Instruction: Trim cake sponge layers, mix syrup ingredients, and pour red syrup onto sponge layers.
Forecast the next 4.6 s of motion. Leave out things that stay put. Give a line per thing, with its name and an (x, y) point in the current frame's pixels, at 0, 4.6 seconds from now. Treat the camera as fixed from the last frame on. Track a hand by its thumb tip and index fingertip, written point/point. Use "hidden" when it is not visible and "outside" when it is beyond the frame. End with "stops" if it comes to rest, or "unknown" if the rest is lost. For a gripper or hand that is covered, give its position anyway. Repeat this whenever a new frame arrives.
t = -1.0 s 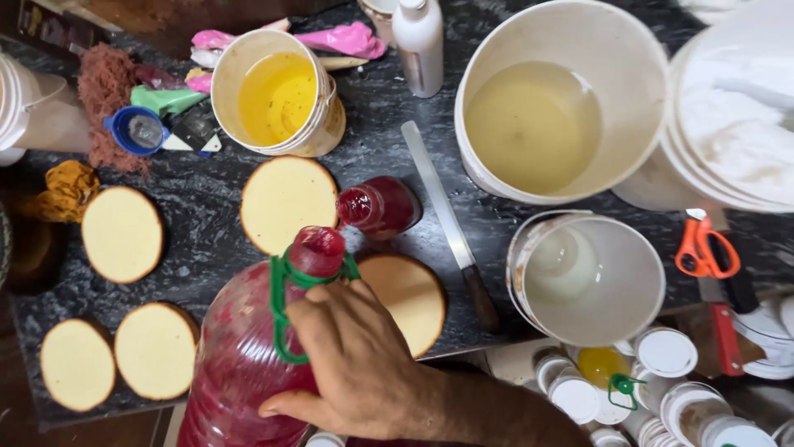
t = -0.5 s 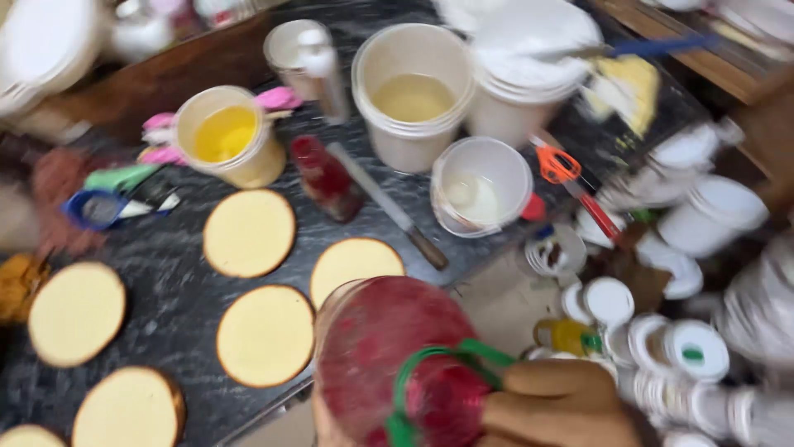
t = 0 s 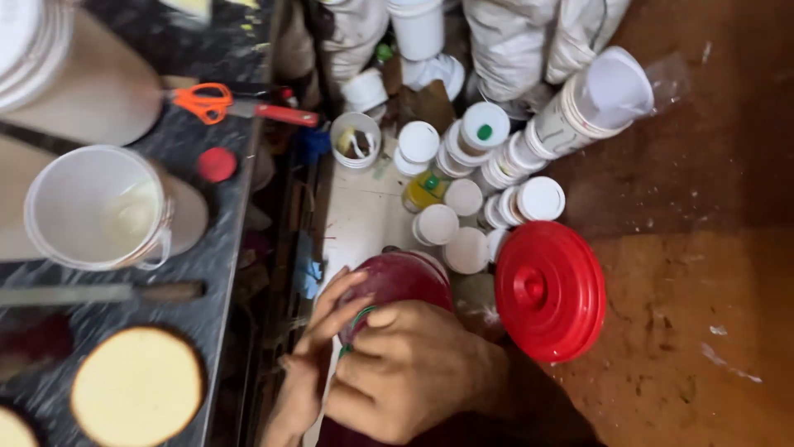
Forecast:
left hand: (281, 355)/(356, 291) outside
right hand: (352, 408)/(367, 390) (251, 241)/(236, 229)

